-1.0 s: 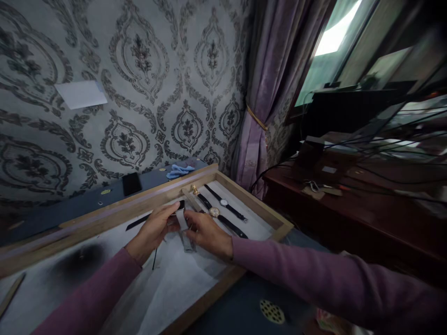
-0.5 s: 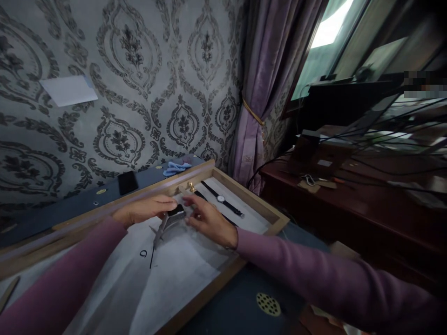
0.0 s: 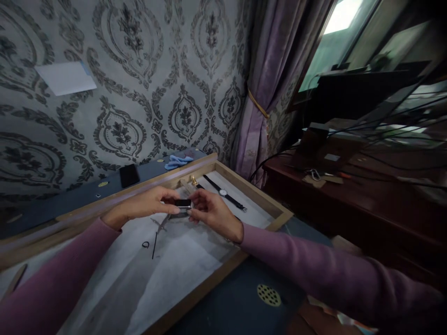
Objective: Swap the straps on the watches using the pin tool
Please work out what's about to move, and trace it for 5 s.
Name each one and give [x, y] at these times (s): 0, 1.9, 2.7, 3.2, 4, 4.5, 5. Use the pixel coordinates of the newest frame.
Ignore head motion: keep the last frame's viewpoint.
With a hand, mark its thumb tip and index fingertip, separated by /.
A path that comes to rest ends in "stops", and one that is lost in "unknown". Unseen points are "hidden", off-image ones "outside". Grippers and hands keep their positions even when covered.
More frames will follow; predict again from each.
beige pointed strap half: [15, 280] [15, 280] [15, 280] [15, 280] [15, 280] [15, 280] [7, 291]
thin metal pin tool: [156, 222] [156, 222] [156, 222] [157, 220] [149, 225] [149, 229] [148, 233]
left hand: [181, 211]/[183, 211] [179, 204]/[190, 203] [167, 202]/[174, 199] [138, 233]/[145, 231] [133, 250]/[137, 250] [133, 239]/[131, 222] outside
right hand: [186, 212]/[189, 202] [194, 219]/[187, 214] [203, 196]/[204, 203] [173, 234]/[170, 230] [166, 221]/[164, 225] [166, 224]/[166, 229] [162, 228]/[157, 227]

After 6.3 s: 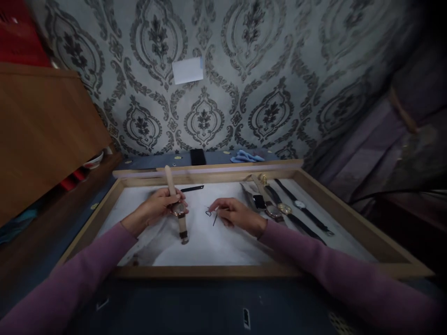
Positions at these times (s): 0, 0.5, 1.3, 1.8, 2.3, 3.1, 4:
round rose-gold watch with beige strap: [179, 209] [193, 202] [199, 199] stops
beige pointed strap half: [170, 181] [179, 178] [188, 184] [182, 181] [191, 192] stops
left hand: [185, 195]/[183, 197] [189, 185]/[195, 188] [198, 193]/[202, 193] [200, 202]/[201, 199] [205, 226]/[202, 210] [181, 214]/[198, 214] [159, 196]/[174, 191]
right hand: [217, 212]/[209, 212] [193, 208]/[199, 215] [200, 204]/[207, 212] [202, 205]/[206, 211] [203, 205]/[208, 211] [203, 200]/[209, 206] [203, 201]/[209, 207]

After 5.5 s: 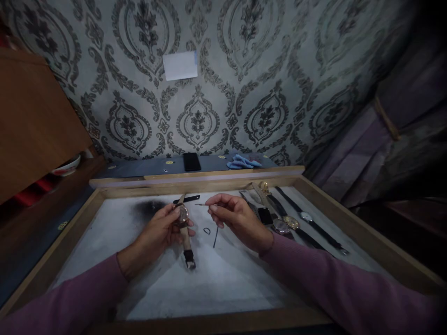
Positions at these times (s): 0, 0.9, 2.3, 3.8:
round rose-gold watch with beige strap: [182, 215] [188, 217] [198, 231] [194, 234]
beige pointed strap half: [182, 199] [185, 199] [202, 209] hidden
thin metal pin tool: [206, 205] [203, 221] stops
left hand: [183, 208]/[183, 211] [196, 225]/[191, 214] [201, 226]/[196, 242] [200, 239]/[197, 238]
right hand: [209, 206]/[207, 205] [205, 211]/[205, 211] [203, 215]/[204, 217] [201, 221]/[206, 228]

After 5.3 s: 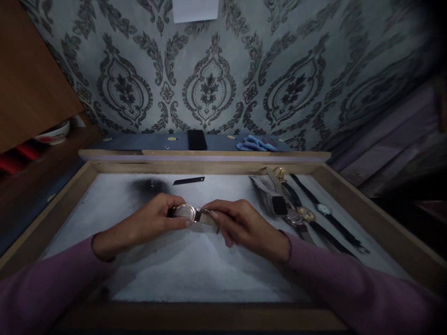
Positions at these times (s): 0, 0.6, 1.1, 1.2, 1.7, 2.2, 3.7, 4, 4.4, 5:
thin metal pin tool: [205, 212] [205, 212] [205, 213] [205, 214] [205, 215] [205, 214] [205, 215] [205, 216] [198, 226] [199, 217]
right hand: [211, 215]/[195, 214] [212, 216]/[195, 214] [210, 218]/[195, 215] [211, 218]/[195, 216] [210, 218]/[194, 217] [211, 218]/[195, 215] [211, 218]/[195, 216] [209, 220]/[194, 216] [208, 228]/[191, 225] [208, 220]/[195, 216]

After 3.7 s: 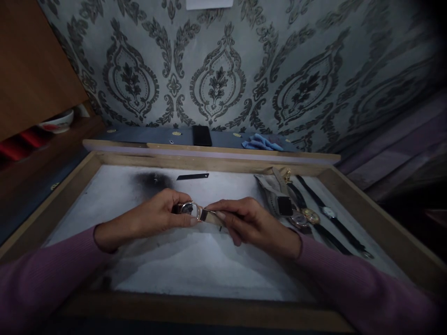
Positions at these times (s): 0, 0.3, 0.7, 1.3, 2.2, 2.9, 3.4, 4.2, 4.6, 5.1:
round rose-gold watch with beige strap: [189, 211] [190, 213] [187, 211] [186, 205] [188, 208] [188, 210] [188, 211] [192, 213] [189, 224] [175, 235]
beige pointed strap half: [213, 220] [213, 221] [211, 225] [212, 218] [212, 217] [216, 214] [216, 214] [214, 214] [232, 218] [232, 218]
thin metal pin tool: [210, 211] [210, 212] [202, 222] [204, 213] [207, 211] hidden hidden [211, 230] [223, 260] [208, 261]
left hand: [203, 222]/[192, 223] [203, 224]/[192, 224] [199, 220]/[191, 223] [199, 213]/[195, 217] [204, 220]/[192, 221] [194, 221]/[189, 221] [194, 223]/[189, 223] [192, 228]/[194, 222] [181, 236]/[188, 231] [167, 231]/[179, 243]
right hand: [216, 215]/[199, 212] [215, 216]/[198, 212] [213, 224]/[195, 221] [213, 216]/[199, 212] [209, 216]/[202, 216] [216, 212]/[209, 215] [217, 212]/[210, 213] [213, 209]/[206, 210] [209, 241]/[197, 231] [206, 236]/[205, 240]

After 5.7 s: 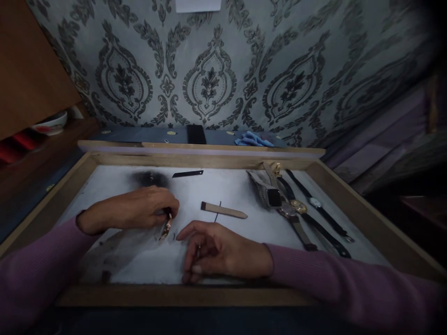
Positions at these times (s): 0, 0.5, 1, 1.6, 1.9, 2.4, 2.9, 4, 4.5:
round rose-gold watch with beige strap: [166, 228] [173, 243] [187, 227] [196, 204] [193, 203] [178, 192] [177, 193] [182, 223] [179, 216]
thin metal pin tool: [196, 258] [192, 227] hidden hidden hidden hidden [215, 204] [203, 211] [198, 216]
left hand: [164, 216]/[171, 223] [169, 235]/[173, 242] [183, 187]/[187, 170] [205, 209]/[203, 213] [203, 199]/[203, 211] [190, 183]/[189, 191] [193, 185]/[186, 195] [195, 238]/[192, 238] [193, 230]/[190, 225]
right hand: [190, 277]/[179, 244] [188, 229]/[183, 235] [184, 228]/[188, 238] [197, 207]/[197, 220] [193, 206]/[195, 219] [202, 219]/[195, 200] [207, 201]/[206, 203] [205, 213]/[205, 221] [205, 218]/[204, 226]

